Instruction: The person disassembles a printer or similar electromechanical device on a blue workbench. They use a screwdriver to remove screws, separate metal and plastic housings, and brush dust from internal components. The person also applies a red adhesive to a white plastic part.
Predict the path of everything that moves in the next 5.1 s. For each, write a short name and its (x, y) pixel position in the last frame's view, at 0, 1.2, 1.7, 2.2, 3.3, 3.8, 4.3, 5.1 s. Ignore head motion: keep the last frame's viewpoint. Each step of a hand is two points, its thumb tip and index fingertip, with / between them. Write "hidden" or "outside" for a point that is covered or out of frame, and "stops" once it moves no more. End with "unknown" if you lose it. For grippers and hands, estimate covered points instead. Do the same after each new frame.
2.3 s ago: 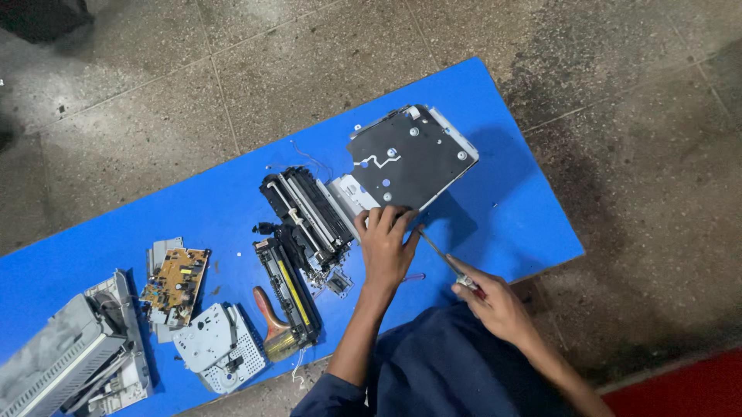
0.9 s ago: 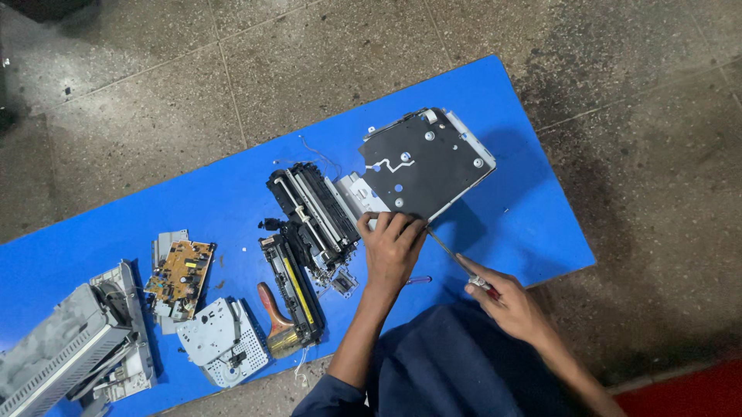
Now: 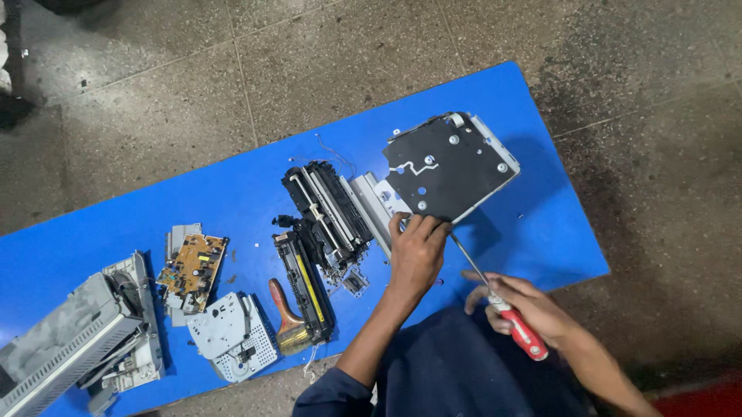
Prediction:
red-handled screwdriver: (495, 300) (515, 281) (513, 279) (509, 279) (499, 276) (506, 276) (508, 283) (511, 277)
metal printer chassis with black side panel: (449, 169) (445, 165) (439, 163) (434, 170) (424, 165) (428, 170) (438, 174) (436, 169)
left hand: (442, 234)/(449, 224) (450, 241)/(457, 228) (448, 237)/(452, 226) (453, 240)/(448, 233) (447, 234)/(442, 229) (461, 258)/(444, 237) (457, 255)/(450, 240) (462, 256)/(452, 239)
right hand: (488, 293)/(468, 272) (545, 292)/(509, 267) (532, 305)/(531, 268) (526, 301)/(528, 266) (527, 302)/(525, 271) (523, 301)/(499, 278) (499, 264)/(488, 280) (484, 255)/(478, 265)

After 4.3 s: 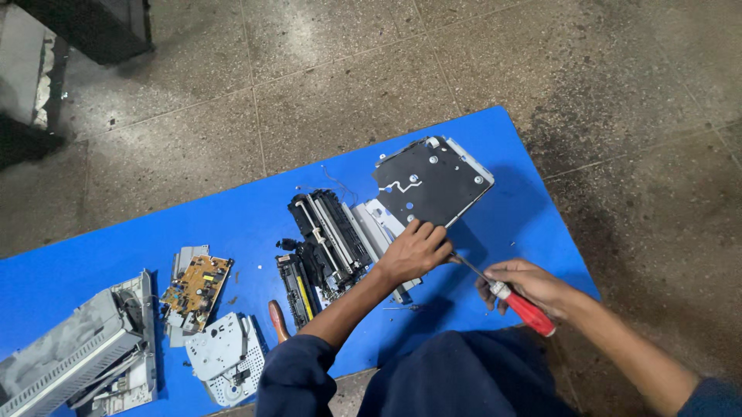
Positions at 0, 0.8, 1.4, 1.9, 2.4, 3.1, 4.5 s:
red-handled screwdriver: (500, 290) (501, 283) (510, 281) (506, 290) (491, 304) (481, 267) (457, 245)
left hand: (451, 259)/(443, 246) (455, 260)/(445, 244) (447, 245)/(450, 237) (441, 249)/(435, 244) (434, 249)/(431, 241) (435, 236)/(430, 228) (435, 231)/(431, 223)
right hand: (490, 271)/(481, 287) (477, 263)/(471, 273) (475, 264)/(476, 257) (475, 273)/(478, 261) (467, 282)/(464, 278) (458, 258)/(448, 242) (448, 244)/(455, 237)

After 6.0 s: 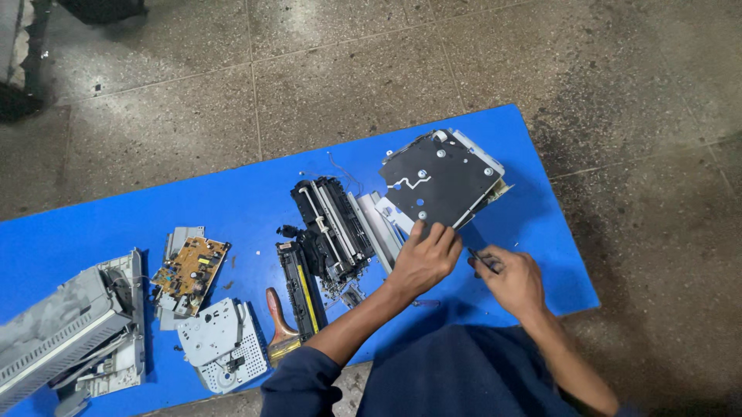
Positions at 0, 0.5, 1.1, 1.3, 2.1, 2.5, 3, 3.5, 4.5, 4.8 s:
red-handled screwdriver: (489, 264) (504, 293) (491, 299) (465, 284) stops
metal printer chassis with black side panel: (441, 182) (436, 188) (436, 188) (436, 188) (438, 187) (441, 188) (442, 195) (440, 202) (400, 201) (377, 208)
gray plastic paper tray: (499, 190) (499, 190) (499, 190) (499, 190) hidden hidden hidden hidden (453, 220) (439, 205)
left hand: (452, 249)/(453, 238) (460, 276)/(466, 261) (422, 279)/(421, 271) (380, 241)/(393, 237) (401, 226)/(379, 215) (408, 216)/(398, 206) (426, 238)/(405, 216) (432, 246)/(404, 223) (393, 246)/(370, 227) (374, 248)/(356, 232)
right hand: (472, 260)/(478, 259) (451, 295)/(454, 290) (436, 297)/(432, 282) (451, 269)/(457, 251) (458, 220)/(500, 180) (460, 221)/(502, 181) (433, 257)/(512, 197) (432, 252)/(472, 215) (443, 251)/(469, 214) (464, 250)/(480, 212)

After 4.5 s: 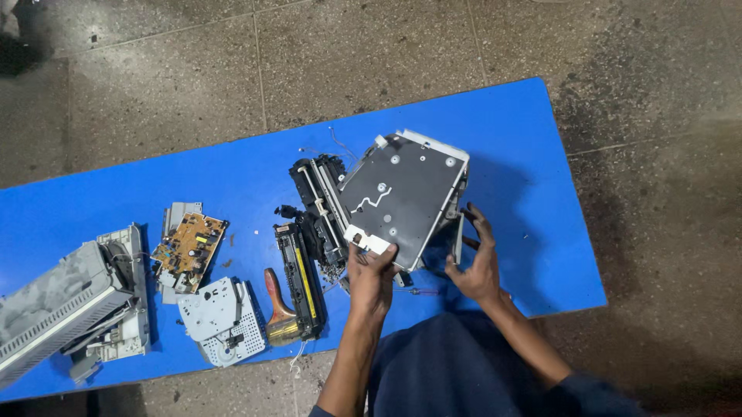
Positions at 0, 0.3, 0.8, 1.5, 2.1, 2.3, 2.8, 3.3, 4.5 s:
metal printer chassis with black side panel: (403, 199) (378, 205) (373, 209) (373, 206) (408, 223) (429, 226) (456, 242) (479, 244) (501, 253)
gray plastic paper tray: (457, 232) (443, 214) (497, 201) (486, 207) (473, 187) stops
left hand: (392, 249)/(369, 226) (373, 249)/(355, 229) (361, 250)/(348, 231) (356, 250)/(338, 228) (403, 277)/(371, 251) (432, 282)/(402, 258) (471, 326)/(461, 292) (464, 241)/(462, 222) (490, 211)/(483, 212)
right hand: (447, 254)/(477, 219) (469, 254)/(489, 219) (520, 227)/(518, 214) (518, 220)/(514, 220) (457, 227)/(435, 217) (462, 224)/(448, 216) (498, 221)/(473, 220) (500, 241)/(480, 235) (532, 300)/(521, 294)

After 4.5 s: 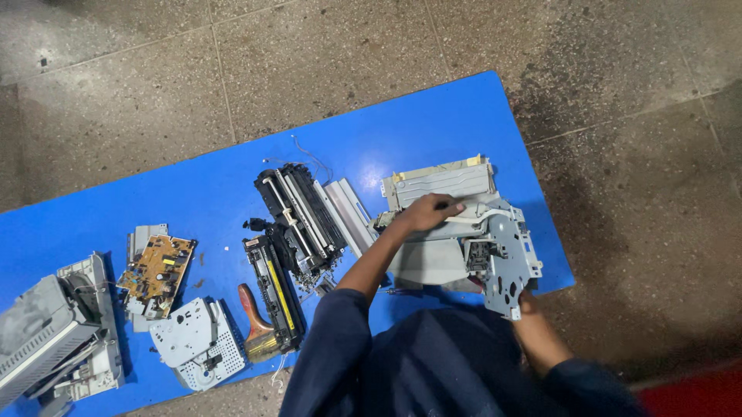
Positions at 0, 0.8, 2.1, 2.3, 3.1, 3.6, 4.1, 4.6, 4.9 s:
metal printer chassis with black side panel: (475, 249) (474, 261) (461, 227) (458, 233) (461, 235) (475, 237) (467, 241) stops
left hand: (462, 208)/(456, 209) (473, 224)/(465, 231) (443, 198)/(436, 206) (445, 198)/(438, 205) (454, 201)/(444, 204) (459, 207)/(450, 200) (456, 203)/(453, 194) (465, 232)/(466, 222) (457, 235)/(458, 226)
right hand: (507, 294)/(497, 288) (505, 240)/(498, 228) (495, 211)/(483, 208) (493, 207)/(481, 207) (494, 204)/(483, 205) (493, 212)/(481, 214) (504, 212)/(500, 213) (504, 216)/(493, 217) (497, 218)/(486, 220)

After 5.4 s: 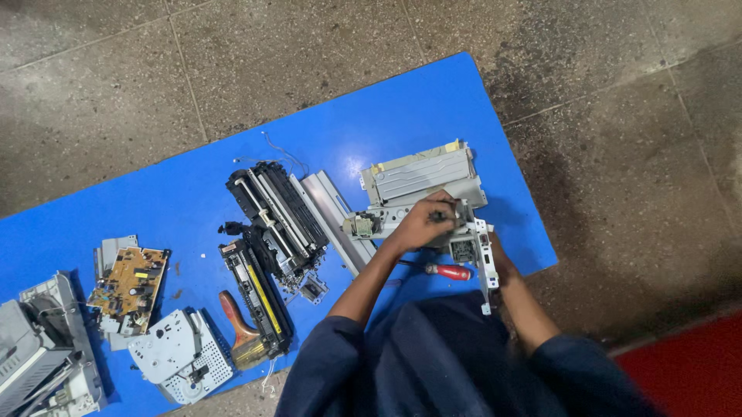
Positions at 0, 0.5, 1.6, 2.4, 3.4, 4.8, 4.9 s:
metal printer chassis with black side panel: (457, 235) (461, 239) (466, 241) (467, 237) (466, 238) (474, 229) (482, 234)
left hand: (455, 226)/(452, 224) (475, 222)/(477, 218) (477, 223)/(460, 215) (467, 214)/(454, 194) (450, 204)/(445, 194) (449, 225)/(442, 175) (456, 225)/(447, 178)

